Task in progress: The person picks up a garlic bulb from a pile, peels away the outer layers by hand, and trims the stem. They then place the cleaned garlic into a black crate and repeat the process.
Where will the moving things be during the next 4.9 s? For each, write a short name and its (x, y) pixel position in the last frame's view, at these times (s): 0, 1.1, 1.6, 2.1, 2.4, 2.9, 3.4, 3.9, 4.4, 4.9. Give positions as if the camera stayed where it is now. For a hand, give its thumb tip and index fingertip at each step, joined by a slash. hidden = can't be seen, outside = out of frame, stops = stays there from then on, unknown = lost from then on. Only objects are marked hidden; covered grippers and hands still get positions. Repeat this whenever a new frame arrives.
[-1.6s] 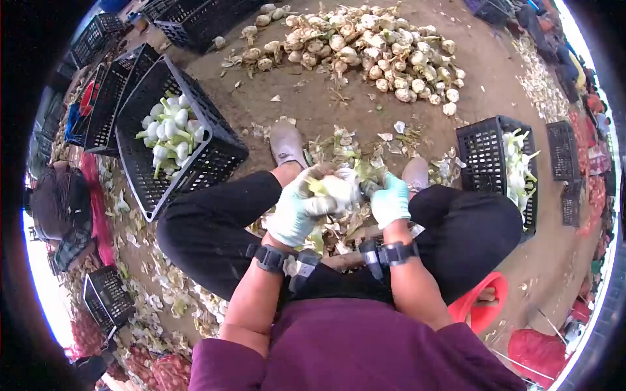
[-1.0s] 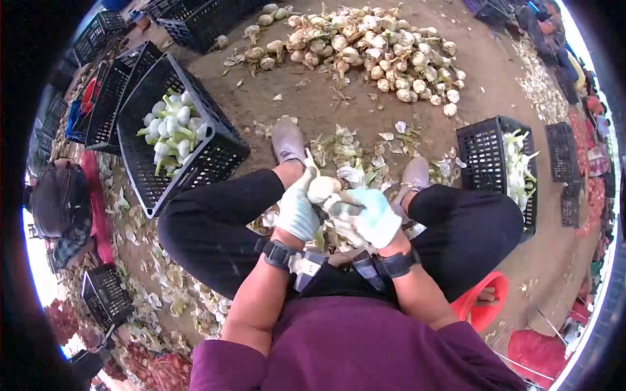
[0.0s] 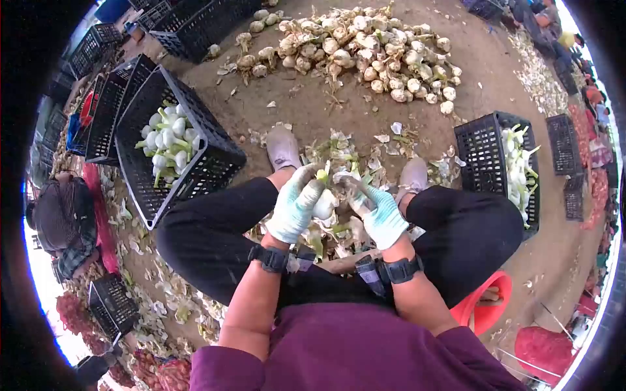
left hand: (320, 179)/(325, 170) (326, 187)/(330, 174) (309, 173)/(318, 168) (323, 183)/(334, 189) (328, 183)/(336, 187) (329, 188)/(327, 180) (313, 177)/(319, 175) (302, 166)/(318, 173) (319, 177)/(326, 185) (323, 176)/(330, 186)
right hand: (350, 197)/(345, 181) (340, 206)/(337, 187) (357, 195)/(357, 190) (336, 211)/(334, 188) (341, 209)/(339, 191) (346, 201)/(343, 190) (334, 208)/(343, 193) (354, 199)/(349, 184) (342, 204)/(338, 191) (339, 205)/(339, 187)

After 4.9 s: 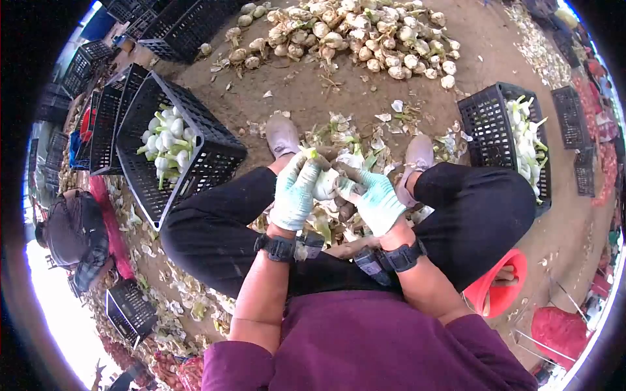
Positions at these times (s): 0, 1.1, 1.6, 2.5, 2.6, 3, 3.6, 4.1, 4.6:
garlic bulb with short stem: (325, 183) (320, 184) (319, 189) (282, 179) (287, 180) (310, 186) (259, 152) hidden hidden
garlic bulb with green stem: (333, 41) (333, 41) (333, 41) (333, 41) (333, 41) (333, 41) (333, 41) (333, 41) (362, 123)
left hand: (316, 158)/(325, 169) (301, 156)/(318, 167) (306, 158)/(324, 169) (253, 155)/(272, 160) (262, 153)/(277, 160) (302, 161)/(310, 163) (245, 131)/(247, 130) (325, 54)/(306, 43) (362, 108)/(360, 104)
right hand: (337, 188)/(337, 169) (352, 188)/(353, 180) (334, 191)/(333, 172) (341, 191)/(342, 165) (337, 191)/(337, 159) (353, 175)/(350, 151) (370, 150)/(365, 142) (357, 150)/(353, 139) (374, 116)/(381, 107)

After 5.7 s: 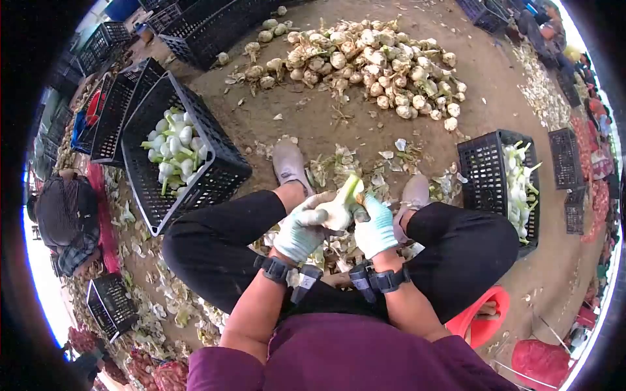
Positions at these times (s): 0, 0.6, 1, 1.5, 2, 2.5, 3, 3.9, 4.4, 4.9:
garlic bulb with green stem: (336, 213) (329, 193) (338, 208) (331, 209) (330, 203) (319, 203) (327, 208) hidden hidden hidden
large garlic bulb with long stem: hidden hidden hidden hidden hidden hidden hidden hidden (300, 59) (359, 185)
left hand: (323, 211)/(337, 193) (314, 197)/(325, 184) (338, 226)/(334, 187) (324, 221)/(328, 190) (337, 206)/(332, 190) (315, 194)/(322, 175) (329, 192)/(328, 178) (282, 95)/(278, 92) (305, 67)/(297, 50) (362, 199)/(364, 164)
right hand: (359, 209)/(356, 195) (362, 208)/(358, 203) (371, 197)/(378, 188) (353, 216)/(351, 199) (351, 210)/(352, 203) (336, 203)/(340, 183) (345, 206)/(345, 192) (351, 195)/(345, 187) (351, 184)/(352, 174) (368, 186)/(371, 188)

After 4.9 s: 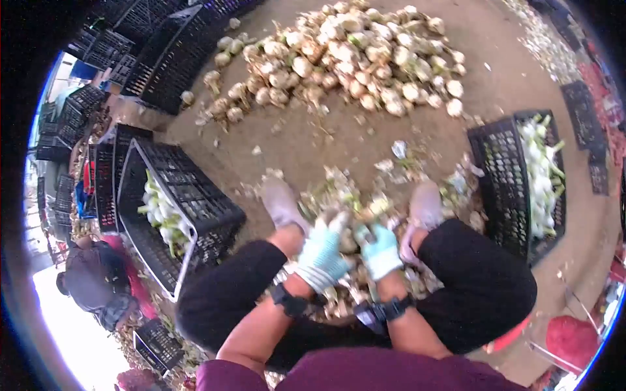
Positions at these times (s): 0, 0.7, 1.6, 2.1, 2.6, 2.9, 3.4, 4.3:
large garlic bulb with long stem: (346, 235) (320, 285) (303, 311) (304, 280) (300, 292) (284, 293) (248, 298) (309, 279)
left hand: (351, 253)/(346, 213) (294, 279)/(322, 262) (293, 331)/(303, 284) (284, 275)/(294, 256) (254, 271)/(286, 275) (241, 269)/(272, 277) (206, 283)/(245, 272) (316, 283)/(309, 280)
right hand: (357, 232)/(363, 231) (349, 280)/(351, 270) (378, 250)/(383, 228) (331, 287)/(333, 279) (327, 282)/(329, 276) (338, 276)/(332, 257) (322, 299)/(312, 280) (332, 278)/(326, 265)

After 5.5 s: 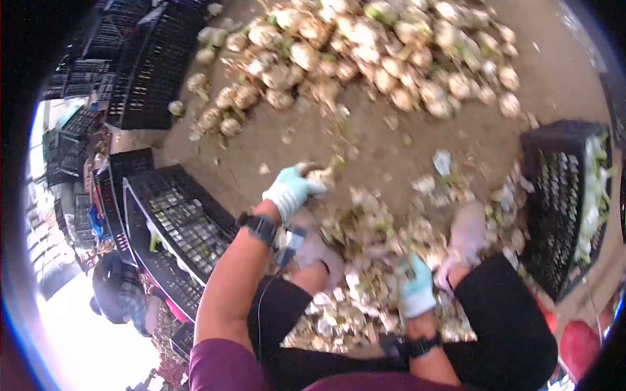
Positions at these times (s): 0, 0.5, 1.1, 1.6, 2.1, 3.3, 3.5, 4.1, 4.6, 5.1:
garlic bulb with thick stem: (319, 180) (368, 339) (356, 373) (351, 378) (345, 378) (345, 376) (344, 379) (331, 381) (337, 373) (337, 373)
left hand: (328, 191)/(322, 171) (377, 350)/(374, 324) (366, 390)/(362, 354) (327, 387)/(356, 356) outside/(333, 363) (336, 380)/(338, 356) (330, 381)/(337, 361) (305, 383)/(331, 367) (313, 361)/(328, 363) (328, 359)/(338, 345)
right hand: (396, 263)/(392, 259) (382, 339)/(383, 328) (373, 377)/(375, 359) (370, 376)/(368, 361) (374, 377)/(372, 363) (361, 383)/(359, 369) (362, 389)/(359, 373) (385, 362)/(394, 342) (377, 361)/(374, 352) (356, 381)/(355, 369)

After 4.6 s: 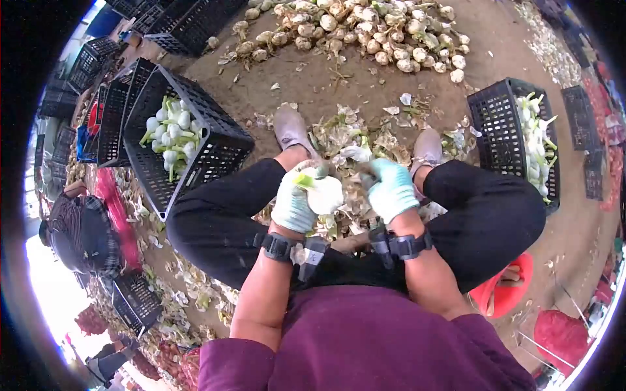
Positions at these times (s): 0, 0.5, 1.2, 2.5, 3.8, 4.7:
garlic bulb with thick stem: (324, 194) (324, 192) (328, 188) (331, 182) (555, 115) hidden
left hand: (304, 165)/(319, 165) (321, 158)/(330, 153) (310, 148)/(325, 155) (320, 195)/(329, 161) (492, 114)/(479, 88) (343, 69)/(343, 63)
right hand: (365, 182)/(361, 171) (347, 188)/(345, 176) (351, 188)/(354, 178) (358, 185)/(361, 171) (381, 164)/(382, 161) (370, 148)/(366, 149)

